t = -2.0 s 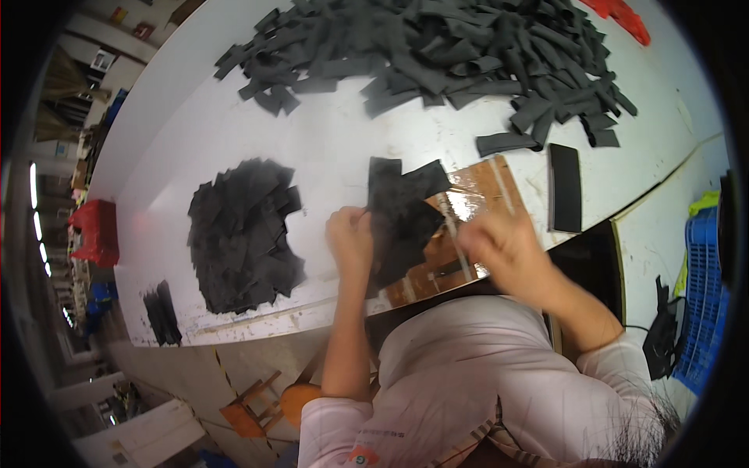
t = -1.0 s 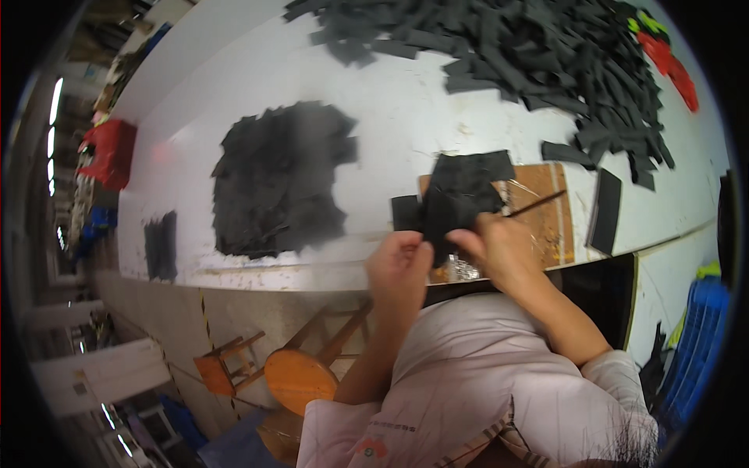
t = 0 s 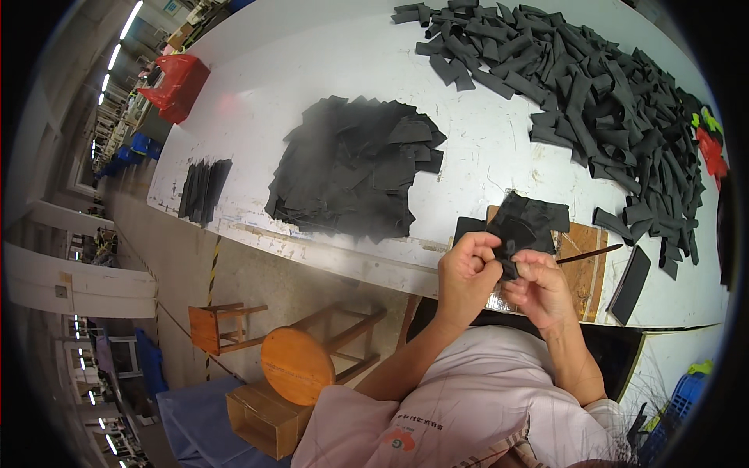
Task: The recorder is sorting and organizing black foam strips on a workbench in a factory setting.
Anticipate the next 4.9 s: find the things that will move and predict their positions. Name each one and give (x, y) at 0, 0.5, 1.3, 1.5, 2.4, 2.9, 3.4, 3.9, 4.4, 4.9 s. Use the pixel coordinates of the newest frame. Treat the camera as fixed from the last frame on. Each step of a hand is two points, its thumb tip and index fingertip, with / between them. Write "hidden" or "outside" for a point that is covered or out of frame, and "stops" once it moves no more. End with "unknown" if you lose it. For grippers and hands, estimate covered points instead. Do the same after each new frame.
black fabric sleeve: (508, 255) (527, 281) (571, 255) (582, 270) (563, 259) (563, 255) (564, 259) (579, 254) (567, 255) (609, 139)
left hand: (494, 265)/(496, 244) (520, 303)/(534, 268) (556, 240)/(576, 228) (577, 256)/(587, 232) (561, 263)/(564, 238) (588, 268)/(590, 252) (585, 264)/(591, 253) (586, 246)/(588, 234) (575, 246)/(582, 234) (489, 251)/(479, 231)
right hand: (520, 263)/(519, 267) (538, 272)/(538, 278) (587, 245)/(582, 260) (587, 240)/(582, 256) (563, 278)/(575, 270) (564, 269)/(570, 268) (563, 268)/(563, 264) (574, 266)/(576, 257) (558, 272)/(566, 275) (618, 161)/(620, 171)

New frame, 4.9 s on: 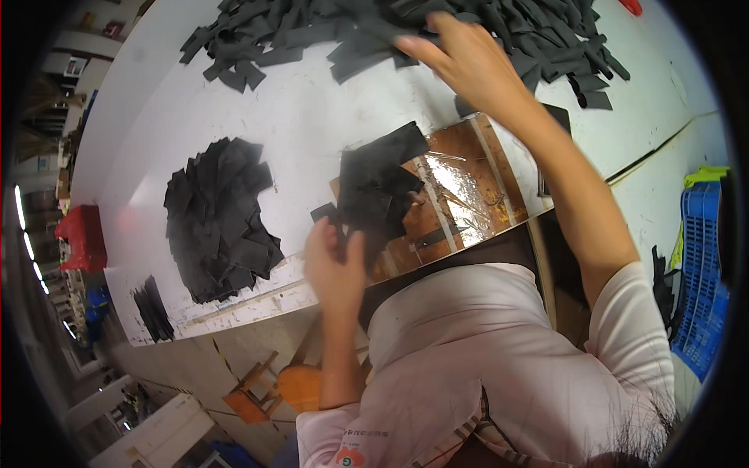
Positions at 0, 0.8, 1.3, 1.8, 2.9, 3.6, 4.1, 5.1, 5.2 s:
black fabric sleeve: hidden (357, 230) (359, 243) (349, 251) (377, 269) (428, 191) (381, 203) (401, 213) (400, 213)
left hand: (348, 233)/(327, 222) (323, 284)/(327, 255) (344, 267)/(340, 259) (342, 258)/(331, 255) (375, 273)/(362, 248) (398, 197)/(403, 178) (381, 221)/(372, 208) (344, 214)/(361, 198) (348, 212)/(366, 196)
right hand: (411, 44)/(435, 49) (362, 211)/(355, 218) (371, 244)/(388, 244) (366, 256)/(360, 248) (385, 257)/(395, 257) (430, 177)/(439, 191) (419, 236)/(435, 190) (426, 219)/(435, 213) (426, 218)/(438, 213)

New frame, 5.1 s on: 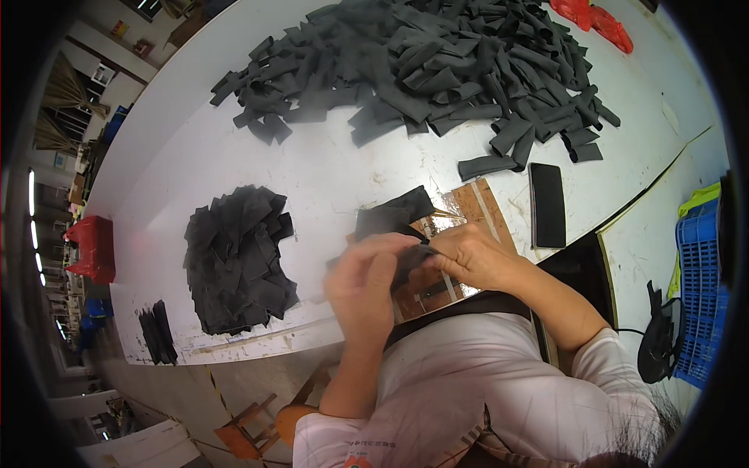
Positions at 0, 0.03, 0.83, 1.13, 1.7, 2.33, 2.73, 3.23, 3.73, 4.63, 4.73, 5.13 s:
black fabric sleeve: hidden hidden (346, 280) (373, 301) (371, 296) (337, 273) (350, 265) (350, 281) (350, 280) (402, 308) (409, 302) (416, 250)
left hand: (367, 255)/(380, 243) (370, 253)/(384, 242) (335, 287)/(326, 282) (357, 304)/(343, 287) (360, 308)/(360, 304) (362, 294)/(352, 287) (363, 297)/(349, 281) (371, 289)/(365, 287) (370, 304)/(357, 283) (398, 301)/(388, 286) (402, 294)/(393, 280) (393, 247)/(403, 230)
right hand: (432, 266)/(439, 261) (431, 265)/(442, 261) (419, 334)/(419, 314) (390, 317)/(387, 299) (401, 302)/(388, 281) (391, 293)/(387, 282) (378, 297)/(381, 297) (372, 290)/(375, 285) (378, 296)/(376, 293) (421, 292)/(424, 294) (432, 285)/(439, 284) (425, 237)/(433, 251)

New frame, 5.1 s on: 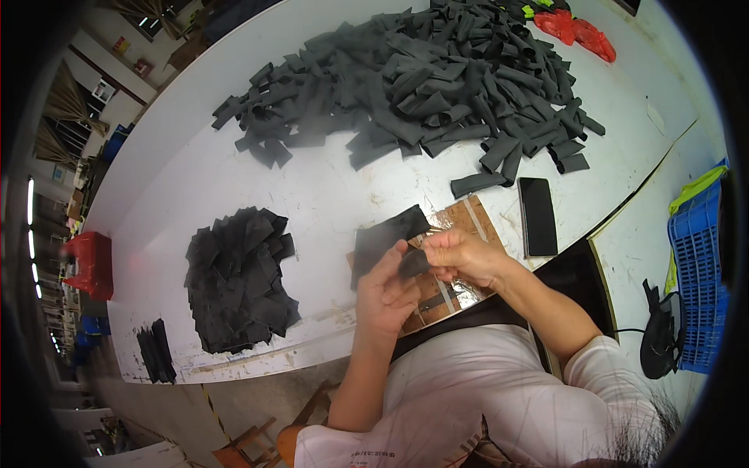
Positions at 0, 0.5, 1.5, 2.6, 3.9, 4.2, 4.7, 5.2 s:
black fabric sleeve: hidden hidden hidden (398, 210) (404, 310) (410, 289) (404, 289) (435, 341)
left hand: (392, 261)/(401, 246) (406, 272)/(397, 250) (387, 265)/(393, 252) (383, 213)/(381, 213) (397, 325)/(396, 318) (406, 311)/(400, 310) (410, 316)/(399, 299) (428, 351)/(431, 307)
right hand: (422, 251)/(430, 264) (423, 270)/(436, 251) (429, 266)/(439, 261) (461, 267)/(461, 271) (419, 309)/(418, 292) (414, 313)/(415, 303) (420, 313)/(420, 314) (432, 304)/(435, 312)

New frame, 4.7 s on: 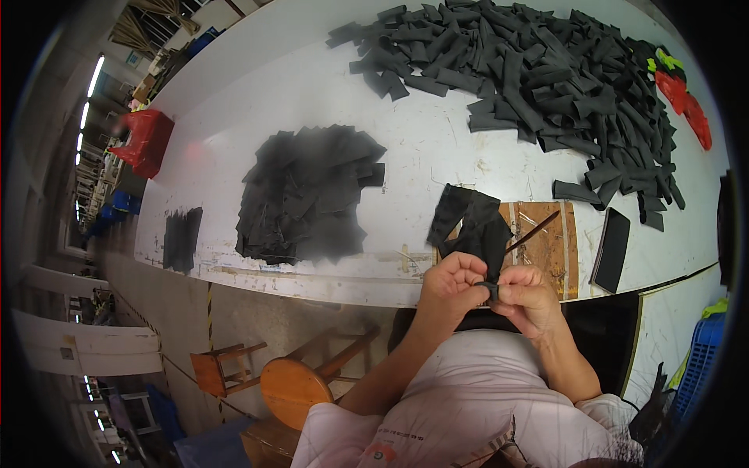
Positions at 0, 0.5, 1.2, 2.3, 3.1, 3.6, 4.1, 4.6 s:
black fabric sleeve: (494, 260) (507, 321) (514, 231) (516, 235) (520, 229) (500, 238) (576, 96) hidden
left hand: (487, 289)/(483, 267) (498, 329)/(518, 286) (490, 214)/(515, 204) (537, 240)/(540, 220) (536, 234)/(530, 197) (492, 224)/(489, 218) (499, 239)/(487, 219) (470, 220)/(460, 211)
right hand: (500, 289)/(499, 290) (520, 284)/(517, 293) (529, 212)/(529, 234) (523, 251)/(525, 249) (523, 246)/(518, 244) (513, 255)/(524, 255) (579, 107)/(581, 136) (533, 268)/(535, 276)

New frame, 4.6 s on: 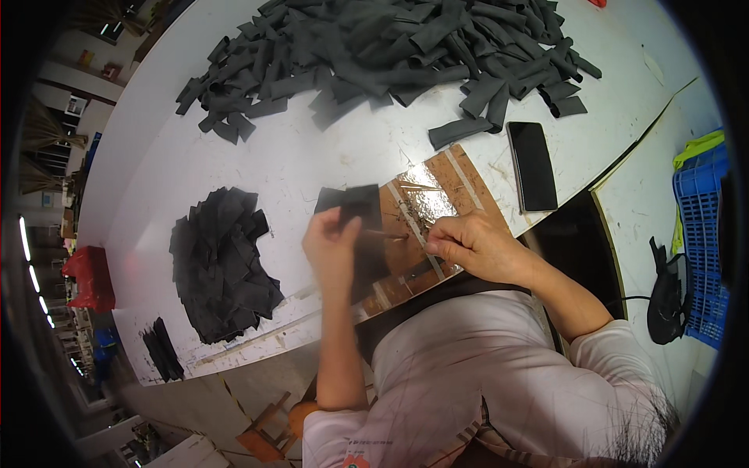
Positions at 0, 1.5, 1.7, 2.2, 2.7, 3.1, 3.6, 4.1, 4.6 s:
black fabric sleeve: hidden (402, 265) (409, 264) (405, 261) (408, 270) (401, 261) (405, 266) (394, 253) (416, 297)
left hand: (356, 221)/(342, 218) (381, 271)/(370, 255) (377, 282)/(366, 267) (389, 284)/(388, 275) (396, 277)/(392, 271) (402, 274)/(400, 267) (394, 272)/(388, 256) (391, 263)/(385, 250) (415, 325)/(413, 265)
right hand: (430, 247)/(440, 250) (401, 283)/(405, 272) (410, 276)/(418, 267) (428, 272)/(426, 270) (419, 300)/(425, 270) (417, 274)/(414, 270) (416, 263)/(415, 262) (407, 256)/(410, 262) (420, 273)/(422, 274)

